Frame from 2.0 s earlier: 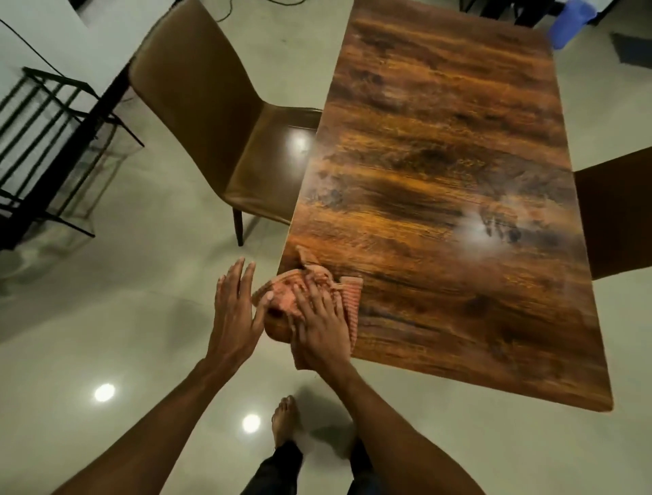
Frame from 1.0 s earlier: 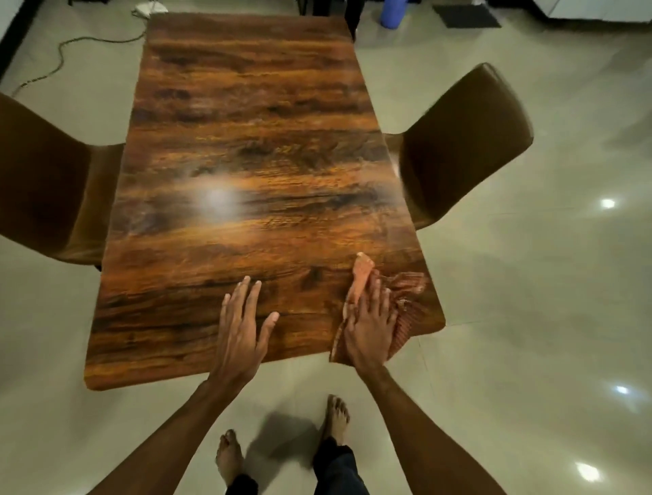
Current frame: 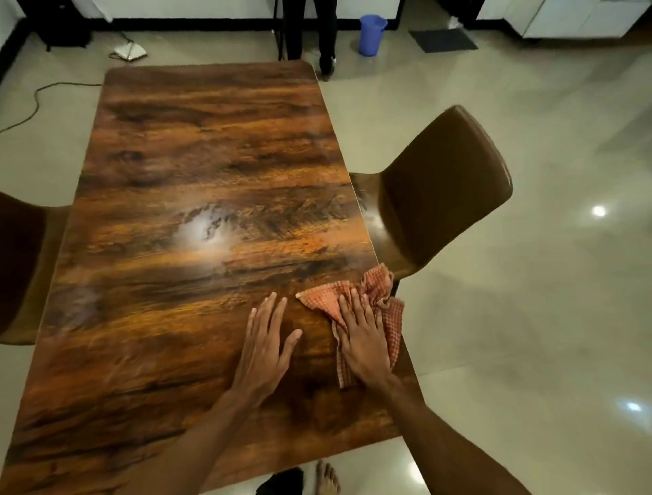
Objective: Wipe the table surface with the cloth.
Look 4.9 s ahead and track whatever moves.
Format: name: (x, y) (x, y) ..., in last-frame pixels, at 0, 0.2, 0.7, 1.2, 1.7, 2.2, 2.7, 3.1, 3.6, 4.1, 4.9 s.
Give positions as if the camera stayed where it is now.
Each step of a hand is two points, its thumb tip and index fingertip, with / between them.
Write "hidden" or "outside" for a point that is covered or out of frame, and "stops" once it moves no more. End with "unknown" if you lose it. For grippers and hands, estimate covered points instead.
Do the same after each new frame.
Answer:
red checkered cloth: (359, 314) (354, 300) (344, 237) (327, 195) (248, 214) (189, 187) (74, 286) (92, 331) (301, 303) (311, 341) (270, 392)
left hand: (296, 330)/(284, 300) (290, 305)/(277, 279) (296, 255)/(279, 237) (286, 219)/(266, 203) (222, 234)/(203, 219) (81, 247)/(65, 229) (7, 282)/outside (11, 308)/outside (160, 331)/(145, 303) (150, 388)/(134, 357) (66, 445)/(65, 405)
right hand: (337, 323)/(343, 296) (337, 306)/(340, 281) (331, 239)/(336, 220) (311, 197)/(314, 182) (232, 227)/(225, 210) (166, 190)/(178, 176) (48, 314)/(39, 285) (70, 362)/(56, 332) (282, 308)/(289, 283) (286, 348)/(298, 319) (246, 399)/(263, 367)

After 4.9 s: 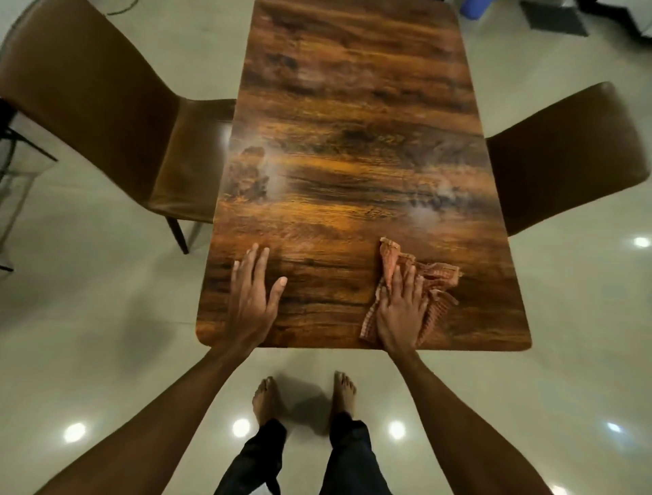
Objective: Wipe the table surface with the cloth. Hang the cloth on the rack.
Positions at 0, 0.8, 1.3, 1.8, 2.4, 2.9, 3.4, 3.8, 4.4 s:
red checkered cloth: (410, 288) (477, 307) (395, 294) (383, 292) (192, 229) outside outside outside outside
left hand: (282, 276)/(268, 250) (422, 298)/(402, 270) (368, 304)/(356, 276) (359, 284)/(360, 270) (137, 233)/(140, 215) outside outside outside outside
right hand: (389, 288)/(402, 268) (448, 305)/(461, 282) (427, 283)/(426, 270) (412, 292)/(399, 281) (234, 227)/(212, 214) outside outside outside outside

